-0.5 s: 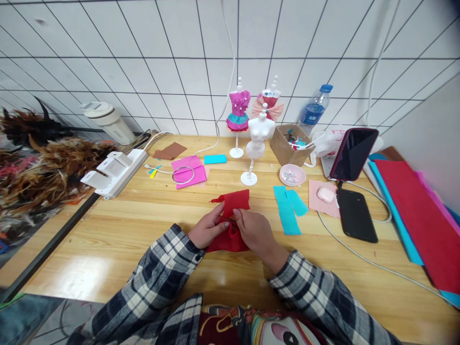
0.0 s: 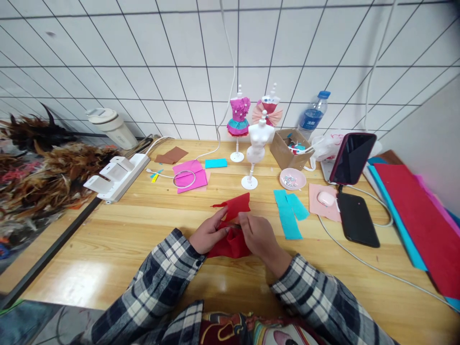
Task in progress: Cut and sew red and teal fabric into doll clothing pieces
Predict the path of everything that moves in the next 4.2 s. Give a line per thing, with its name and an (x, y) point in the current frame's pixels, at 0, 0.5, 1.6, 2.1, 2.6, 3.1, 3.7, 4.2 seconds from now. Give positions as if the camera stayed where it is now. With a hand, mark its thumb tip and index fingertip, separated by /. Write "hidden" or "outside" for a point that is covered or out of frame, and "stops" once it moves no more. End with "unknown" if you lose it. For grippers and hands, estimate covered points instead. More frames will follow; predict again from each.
square red fabric piece: (231, 245) (236, 251) (239, 232) (245, 239) (247, 221) (236, 200) (232, 196) (229, 193)
irregular red fabric strip: (235, 206) (231, 215) (177, 205) (176, 209) stops
small thread snips: (236, 226) hidden (252, 232) (256, 210) (272, 198) (275, 200) (269, 200) (274, 203)
left hand: (230, 229)/(231, 206) (233, 235)/(239, 215) (197, 221)/(204, 211) (234, 241)/(244, 223) (242, 232)/(252, 219) (238, 206)/(238, 196) (238, 205)/(234, 192) (239, 201)/(235, 195)

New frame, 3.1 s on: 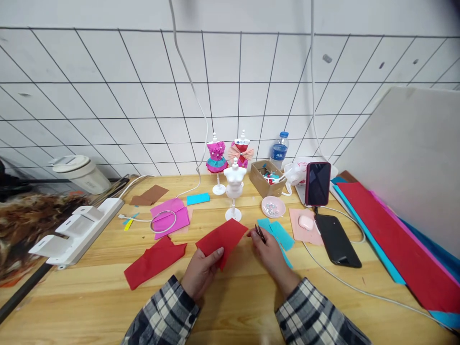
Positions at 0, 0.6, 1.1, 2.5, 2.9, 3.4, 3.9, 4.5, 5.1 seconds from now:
square red fabric piece: (222, 241) (218, 236) (214, 233) (204, 232) (202, 235) (211, 236) stops
small thread snips: (261, 234) (256, 234) (261, 237) (247, 241) (239, 282) (236, 267) (233, 261) (233, 258) (232, 257)
left hand: (224, 248)/(224, 235) (224, 246)/(220, 230) (225, 242)/(221, 232) (214, 243)/(212, 234) (213, 248)/(211, 230) (217, 250)/(216, 233) (221, 255)/(219, 240) stops
right hand: (252, 231)/(248, 236) (247, 231)/(244, 240) (251, 232)/(247, 242) (247, 234)/(240, 242) (232, 254)/(227, 267) (234, 253)/(230, 271) (234, 254)/(233, 274) stops

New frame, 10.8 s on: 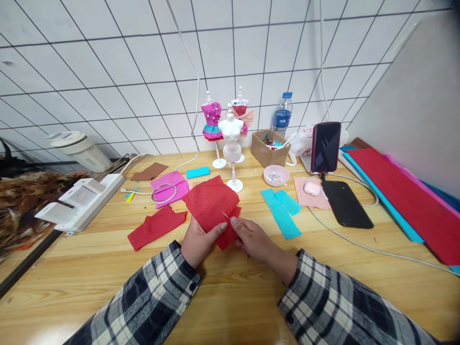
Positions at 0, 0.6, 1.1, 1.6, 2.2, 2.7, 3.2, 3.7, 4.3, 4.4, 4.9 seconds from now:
square red fabric piece: (213, 207) (216, 211) (222, 217) (219, 213) (214, 208) (215, 209) (210, 205) (209, 204) (212, 206) (209, 205) (213, 207)
left hand: (226, 223)/(219, 206) (219, 218)/(214, 201) (221, 220)/(226, 205) (223, 219)/(226, 210) (221, 219)/(219, 201) (223, 221)/(221, 206) (218, 217)/(213, 199) (217, 216)/(212, 198) (221, 220)/(218, 208) (219, 218)/(214, 204) (223, 221)/(218, 208)

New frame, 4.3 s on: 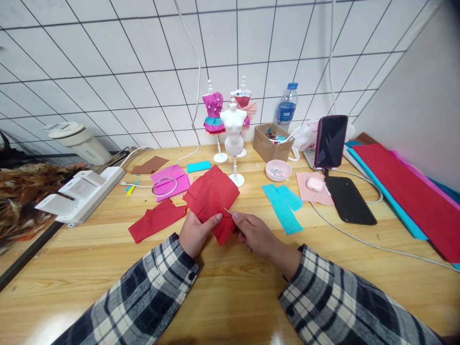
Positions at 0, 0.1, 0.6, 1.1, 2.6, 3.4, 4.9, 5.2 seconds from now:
square red fabric piece: (213, 199) (210, 198) (214, 201) (216, 201) (221, 203) (225, 208) (220, 204) (216, 203)
left hand: (222, 214)/(218, 202) (220, 212)/(215, 198) (223, 215)/(219, 202) (224, 215)/(221, 199) (231, 218)/(206, 188) (220, 209)/(221, 200) stops

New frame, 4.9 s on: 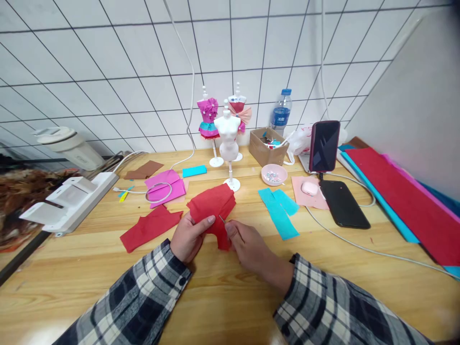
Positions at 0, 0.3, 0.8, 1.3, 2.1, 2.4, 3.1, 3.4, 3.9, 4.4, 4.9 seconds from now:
left hand: (214, 216)/(215, 206) (215, 217)/(213, 206) (216, 216)/(214, 202) (214, 213)/(208, 198) (218, 217)/(210, 200) (221, 219)/(213, 204) (222, 220)/(215, 205) (213, 216)/(214, 207) (216, 219)/(214, 205) (211, 215)/(208, 204) (211, 216)/(209, 204)

